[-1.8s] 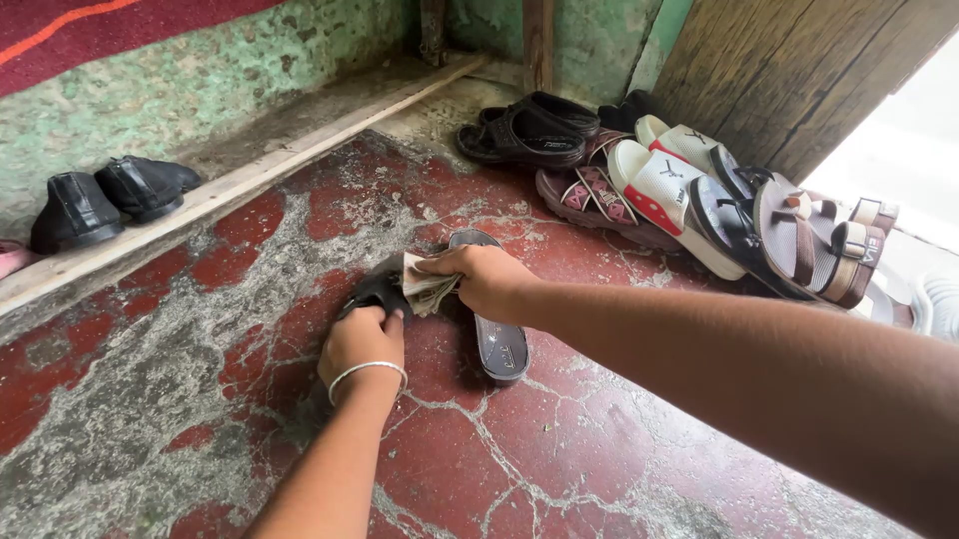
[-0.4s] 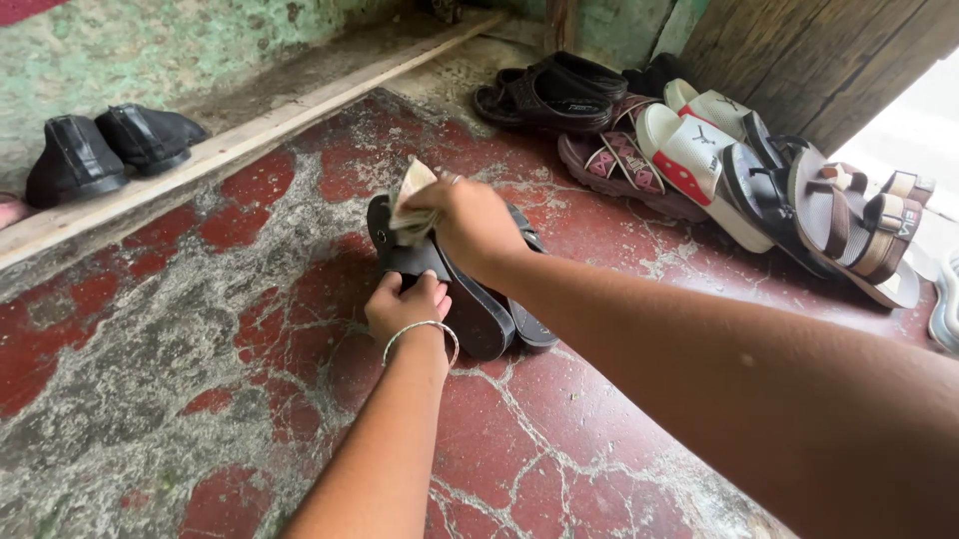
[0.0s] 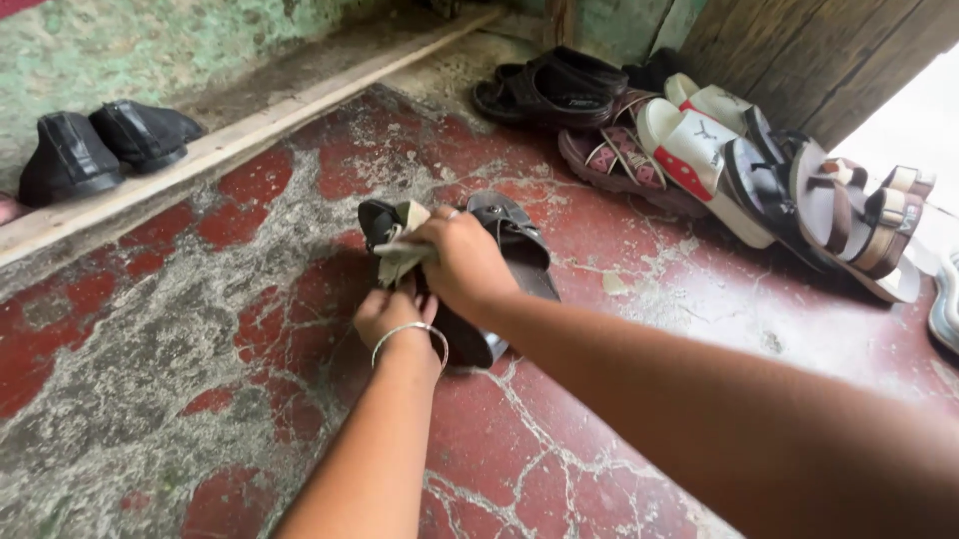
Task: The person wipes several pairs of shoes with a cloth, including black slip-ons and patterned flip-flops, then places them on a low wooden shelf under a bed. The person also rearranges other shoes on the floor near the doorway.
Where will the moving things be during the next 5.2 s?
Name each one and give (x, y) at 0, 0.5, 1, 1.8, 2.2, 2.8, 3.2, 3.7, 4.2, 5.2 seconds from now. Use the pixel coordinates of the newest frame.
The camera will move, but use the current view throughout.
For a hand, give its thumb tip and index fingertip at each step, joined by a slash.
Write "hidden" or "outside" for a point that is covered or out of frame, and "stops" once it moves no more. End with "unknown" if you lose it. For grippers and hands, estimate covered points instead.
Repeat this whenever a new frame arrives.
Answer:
beige patterned cloth: (400, 249) (390, 237) (429, 295) (444, 288) (449, 245) (484, 219) (548, 230) (569, 251) stops
black buckled slip-on sandal: (427, 287) (435, 301) (392, 278) (386, 241) (377, 245) (390, 267) (445, 269) (445, 266) (435, 276) (364, 280)
black buckled slip-on sandal: (517, 255) (517, 255) (517, 255) (517, 255) (517, 255) (517, 255) (517, 255) (576, 260) (538, 260) (451, 251)
left hand: (408, 275)/(412, 279) (399, 275)/(415, 295) (381, 272)/(394, 290) (404, 240)/(390, 262) (360, 249)/(359, 240) (395, 257)/(381, 272) (465, 278)/(450, 270) (490, 271)/(467, 264) (457, 294)/(465, 256) (380, 288)/(363, 232)
right hand: (435, 260)/(402, 243) (412, 255)/(369, 217) (467, 323)/(418, 292) (483, 294)/(442, 268) (498, 284)/(445, 240) (526, 245)/(498, 202) (578, 250)/(553, 223) (523, 278)/(519, 263) (463, 291)/(482, 253) (383, 253)/(400, 254)

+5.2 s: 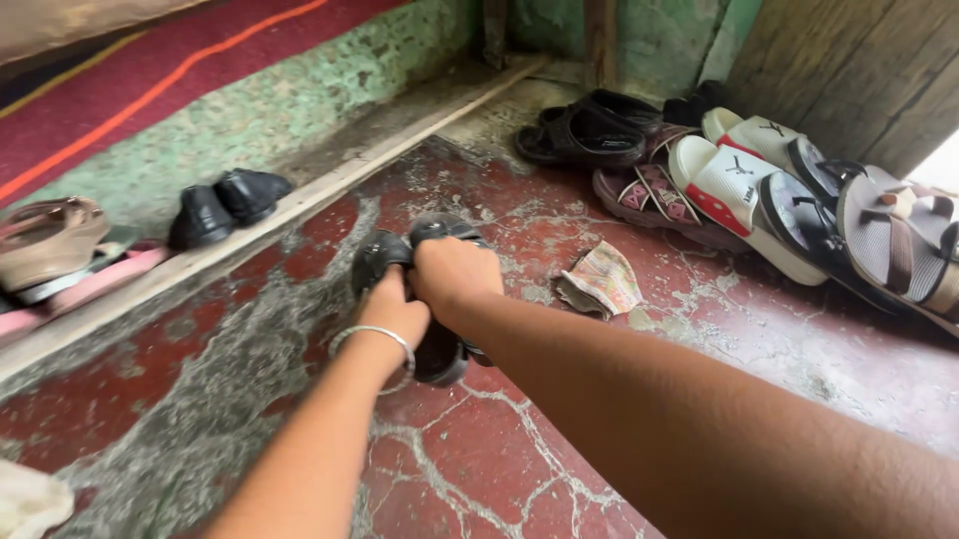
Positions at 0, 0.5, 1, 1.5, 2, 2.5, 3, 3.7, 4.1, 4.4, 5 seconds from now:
black buckled slip-on sandal: (402, 299) (191, 323) (48, 280) outside outside outside outside outside outside outside outside
black buckled slip-on sandal: (454, 277) (250, 301) (103, 248) outside outside outside outside outside outside outside outside
left hand: (414, 307)/(403, 258) (237, 287)/(241, 254) (156, 241)/(146, 233) (1, 262)/outside outside outside outside outside outside outside outside
right hand: (416, 276)/(432, 277) (226, 270)/(247, 256) (112, 218)/(141, 206) outside outside outside outside outside outside outside outside

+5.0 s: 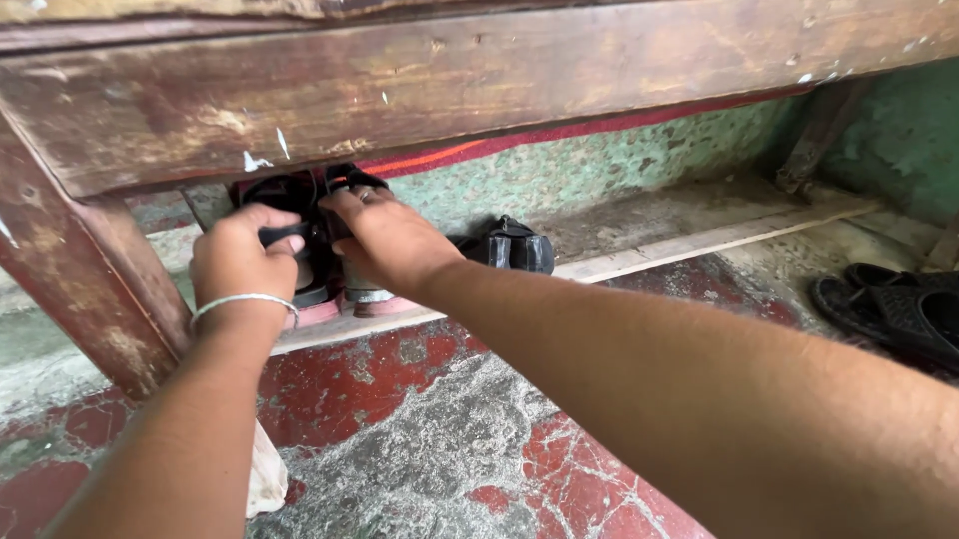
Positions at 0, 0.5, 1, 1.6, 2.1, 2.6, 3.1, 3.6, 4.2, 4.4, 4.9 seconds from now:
black buckled slip-on sandal: (351, 202) (357, 202) (358, 207) (370, 203) (357, 203) (367, 199) (367, 199) (367, 199) (367, 199) (367, 199) hidden
left hand: (295, 243)/(294, 223) (310, 246)/(281, 217) (314, 252)/(289, 217) (319, 267)/(260, 211) (342, 297)/(247, 201) (335, 321)/(212, 257) (416, 333)/(311, 285) (484, 342)/(412, 276) (587, 345)/(550, 276) (658, 359)/(637, 281) (871, 444)/(884, 346)
right hand: (345, 249)/(329, 199) (355, 254)/(336, 205) (351, 268)/(332, 212) (356, 268)/(369, 203) (363, 292)/(361, 199) (408, 278)/(402, 185) (417, 326)/(404, 230) (449, 349)/(430, 281) (587, 368)/(571, 293) (663, 376)/(660, 301) (904, 441)/(901, 366)

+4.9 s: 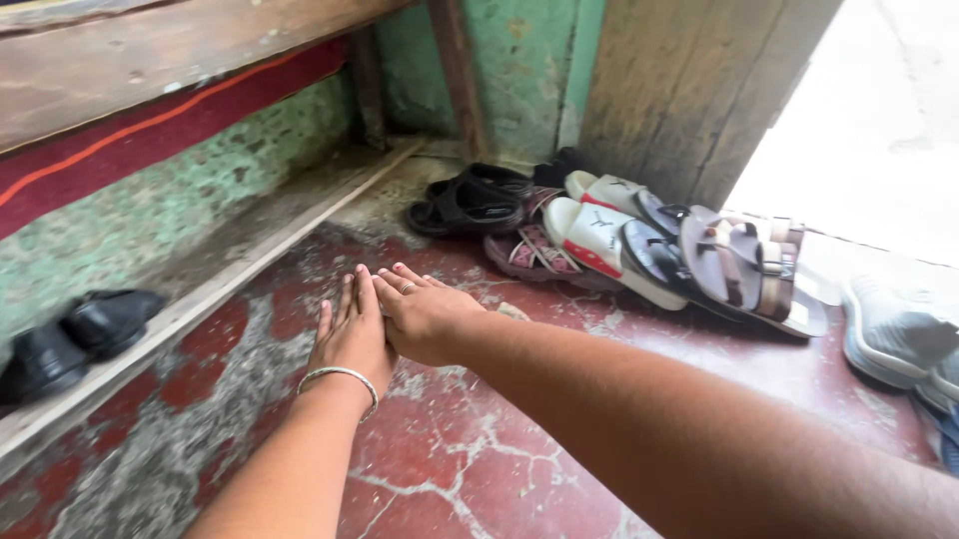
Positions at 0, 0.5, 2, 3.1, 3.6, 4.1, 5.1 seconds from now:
left hand: (386, 334)/(356, 266) (449, 317)/(421, 255) (666, 294)/(665, 231) (560, 247)/(542, 190) (522, 245)/(506, 198) (515, 247)/(489, 210) (511, 235)/(481, 227)
right hand: (382, 324)/(374, 272) (443, 306)/(430, 259) (686, 274)/(678, 236) (561, 247)/(551, 205) (530, 240)/(519, 223) (525, 240)/(502, 220) (493, 224)/(484, 215)

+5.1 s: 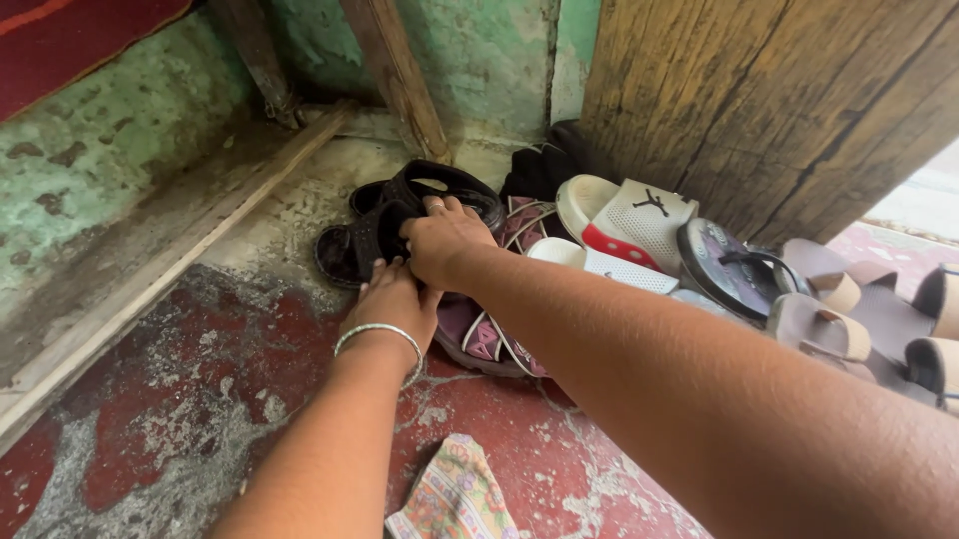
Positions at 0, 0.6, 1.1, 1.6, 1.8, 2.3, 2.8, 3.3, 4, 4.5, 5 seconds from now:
beige patterned cloth: (454, 497) (454, 497) (454, 497) (454, 497) (454, 497) (454, 497) (454, 497) (454, 497) (447, 460) (337, 505) (122, 524)
black patterned-strap slide: (378, 249) (355, 273) (204, 410) outside outside outside stops
black patterned-strap slide: (429, 195) (424, 224) (306, 325) (149, 516) (185, 516) outside outside stops
left hand: (440, 275)/(402, 254) (404, 329)/(370, 292) (220, 429)/(185, 361) outside outside outside outside/(191, 535) outside/(313, 470) outside/(424, 455) outside/(299, 481) outside/(170, 528)
right hand: (413, 256)/(403, 237) (405, 261)/(398, 258) (238, 342)/(248, 330) outside/(114, 518) outside outside outside (392, 519)/(343, 462) (498, 521)/(451, 456) (346, 506)/(359, 457) (170, 515)/(136, 468)

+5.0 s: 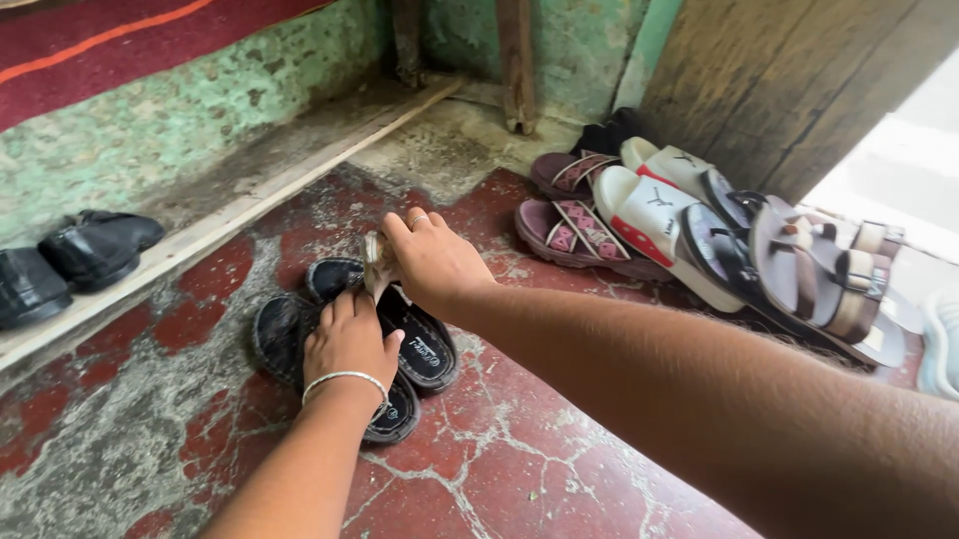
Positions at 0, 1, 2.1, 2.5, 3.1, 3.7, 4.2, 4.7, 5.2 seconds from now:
beige patterned cloth: (378, 265) (403, 305) (377, 298) (373, 287) (381, 274) (380, 271) (436, 276) (385, 275) (391, 283)
black patterned-strap slide: (390, 322) (421, 378) (421, 375) (415, 369) (420, 372) (438, 356) (428, 353) (432, 354) (435, 348)
left hand: (400, 337)/(369, 302) (403, 383)/(396, 355) (410, 356)/(394, 346) (411, 356)/(394, 347) (414, 349)/(394, 349) (392, 328)/(383, 300) (395, 324)/(393, 341) (394, 346)/(392, 327) (392, 337)/(386, 326)
right hand: (406, 264)/(392, 234) (403, 294)/(371, 299) (419, 317)/(397, 327) (402, 292)/(397, 290) (403, 274)/(366, 279) (400, 301)/(368, 281) (405, 264)/(412, 269) (370, 247)/(349, 261) (409, 249)/(384, 268)

